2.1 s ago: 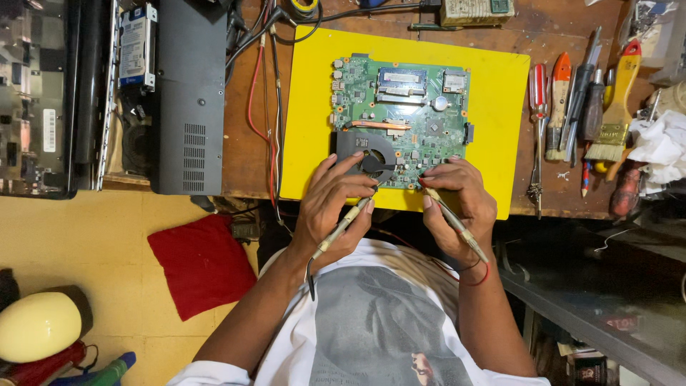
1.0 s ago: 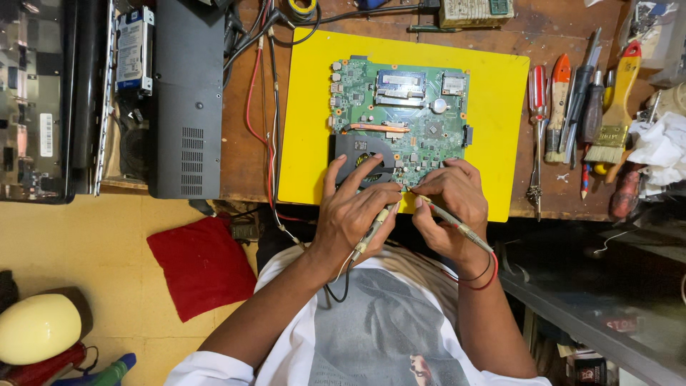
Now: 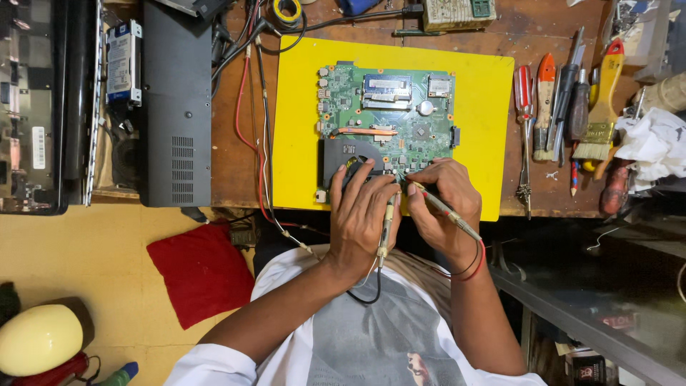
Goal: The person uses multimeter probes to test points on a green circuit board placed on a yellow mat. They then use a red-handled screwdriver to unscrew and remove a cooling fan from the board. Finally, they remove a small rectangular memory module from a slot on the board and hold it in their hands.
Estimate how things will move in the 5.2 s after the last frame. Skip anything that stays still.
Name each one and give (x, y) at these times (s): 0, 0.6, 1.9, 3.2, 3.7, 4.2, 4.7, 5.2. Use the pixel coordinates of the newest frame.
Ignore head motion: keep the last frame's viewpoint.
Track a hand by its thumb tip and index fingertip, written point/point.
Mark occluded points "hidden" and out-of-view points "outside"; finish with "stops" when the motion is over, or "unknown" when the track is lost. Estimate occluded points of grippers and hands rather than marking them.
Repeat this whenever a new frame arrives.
multimeter probe with black lead: (386, 226) (384, 228) (386, 229) (260, 139) (261, 87) (251, 102) (240, 120) (240, 120)
multimeter probe with red lead: (446, 210) (445, 209) (445, 211) (254, 95) (236, 85) (242, 104) (248, 122) (248, 122)
red-handled screwdriver: (524, 131) (524, 131) (524, 131) (525, 128) (531, 127) (564, 116) (478, 164) (442, 176)
left hand: (398, 198)/(397, 187) (398, 195)/(399, 188) (398, 197)/(399, 189) (257, 148)/(248, 81) (274, 124)/(289, 77) (318, 118)/(306, 72) (382, 159)/(383, 129) (392, 166)/(381, 128)
right hand: (410, 184)/(411, 179) (409, 181)/(409, 176) (411, 182)/(410, 178) (524, 167)/(541, 171) (541, 165)/(546, 164) (562, 149)/(555, 160) (502, 164)/(490, 124) (511, 161)/(446, 178)

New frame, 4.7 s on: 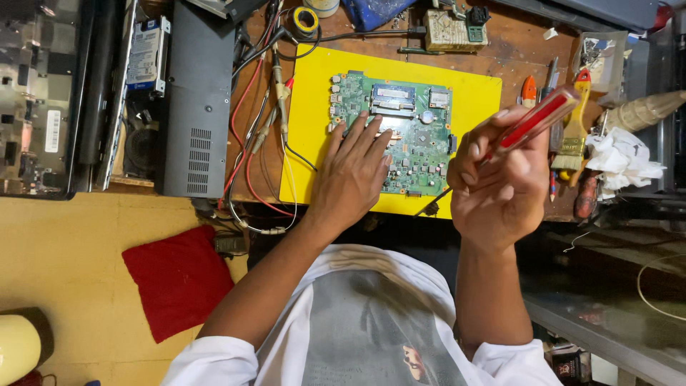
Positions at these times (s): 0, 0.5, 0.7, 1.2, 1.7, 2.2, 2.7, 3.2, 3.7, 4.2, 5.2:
red-handled screwdriver: (491, 155) (461, 162) (460, 164) (456, 168) (463, 168) (431, 172) (442, 171) (450, 165) (445, 158) (441, 160) (424, 125)
left hand: (389, 160)/(390, 133) (398, 167)/(389, 132) (398, 166)/(389, 132) (392, 160)/(391, 136) (319, 155)/(327, 111) (340, 156)/(356, 126) (379, 167)/(405, 149) (378, 169)/(402, 151) (380, 155)/(383, 127) (379, 159)/(384, 132) (388, 148)/(385, 152)
right hand: (513, 155)/(500, 123) (525, 147)/(463, 167) (519, 154)/(459, 177) (516, 164)/(455, 172) (529, 130)/(465, 171) (402, 177)/(408, 160) (415, 176)/(412, 173) (419, 171)/(413, 168) (411, 171)/(407, 156) (415, 167)/(404, 164) (407, 128)/(428, 80)

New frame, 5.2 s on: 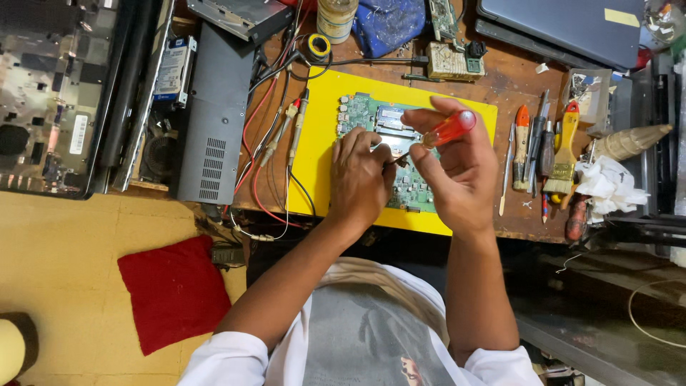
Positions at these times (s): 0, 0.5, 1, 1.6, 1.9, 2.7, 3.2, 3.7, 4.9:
red-handled screwdriver: (427, 143) (445, 143) (452, 123) (425, 128) (431, 134) (431, 124) (432, 123) (435, 114) (409, 123)
left hand: (390, 165)/(387, 168) (392, 167)/(384, 170) (397, 168)/(388, 165) (393, 167)/(391, 163) (394, 167)/(395, 157) (403, 171)/(392, 159) (403, 166)/(388, 158) (392, 166)/(389, 154) (394, 168)/(386, 157)
right hand: (411, 146)/(431, 103) (472, 138)/(451, 136) (512, 87)/(455, 103) (406, 136)/(419, 116) (426, 133)/(416, 138) (415, 137)/(409, 131) (416, 132)/(405, 133) (422, 133)/(407, 132) (404, 135)/(394, 140)

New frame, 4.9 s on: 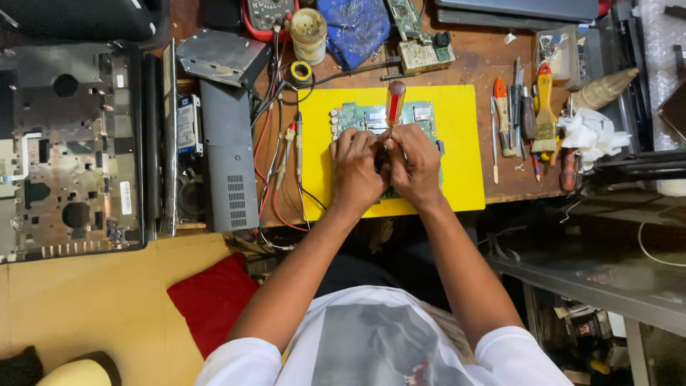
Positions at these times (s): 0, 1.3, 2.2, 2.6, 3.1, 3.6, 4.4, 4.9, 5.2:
red-handled screwdriver: (391, 124) (416, 128) (413, 140) (421, 130) (445, 120) (430, 124) (424, 119) (430, 120) (430, 122)
left hand: (389, 162)/(379, 154) (390, 161)/(384, 157) (394, 171)/(387, 162) (397, 172)/(387, 162) (399, 167)/(389, 155) (398, 169)/(391, 155) (398, 151)/(391, 154) (397, 151)/(392, 153) (398, 147)/(395, 149)
right hand: (389, 136)/(382, 142) (403, 137)/(392, 137) (393, 155)/(394, 144) (406, 144)/(397, 140) (426, 129)/(422, 126) (416, 128)/(414, 128) (449, 77)/(430, 111) (477, 70)/(434, 98) (490, 78)/(433, 103)

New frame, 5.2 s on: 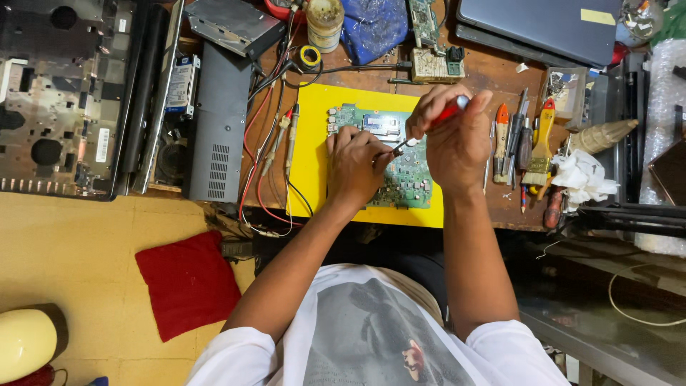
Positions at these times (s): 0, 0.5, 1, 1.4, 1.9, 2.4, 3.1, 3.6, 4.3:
red-handled screwdriver: (424, 131) (418, 128) (416, 121) (426, 120) (414, 135) (415, 125) (433, 124) (414, 130) (394, 127)
left hand: (391, 153)/(388, 154) (397, 156)/(391, 157) (392, 157)/(387, 155) (394, 159)/(387, 156) (396, 157)/(387, 158) (393, 162)/(383, 158) (390, 160)/(384, 147) (385, 159)/(374, 151) (369, 156)/(372, 153)
right hand: (490, 97)/(431, 113) (402, 130)/(402, 127) (405, 129)/(395, 129) (410, 131)/(400, 124) (403, 136)/(398, 139) (396, 139)/(400, 134) (416, 132)/(406, 127) (394, 135)/(388, 134) (417, 107)/(393, 107)

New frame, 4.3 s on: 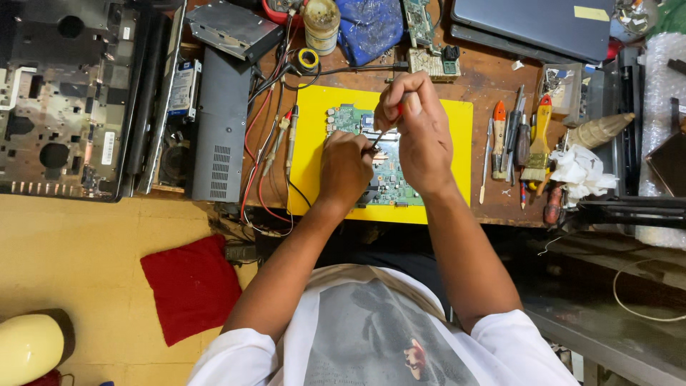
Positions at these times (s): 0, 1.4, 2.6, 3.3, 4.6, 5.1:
red-handled screwdriver: (390, 122) (391, 121) (403, 124) (468, 114) (493, 120) (467, 136)
left hand: (368, 155)/(371, 152) (377, 161)/(369, 142) (378, 162)/(372, 145) (377, 151)/(372, 151) (384, 153)/(371, 151) (373, 209)/(363, 154)
right hand: (412, 102)/(389, 103) (381, 129)/(376, 133) (389, 134)/(377, 129) (440, 124)/(440, 115) (475, 131)/(472, 122) (466, 156)/(465, 144)

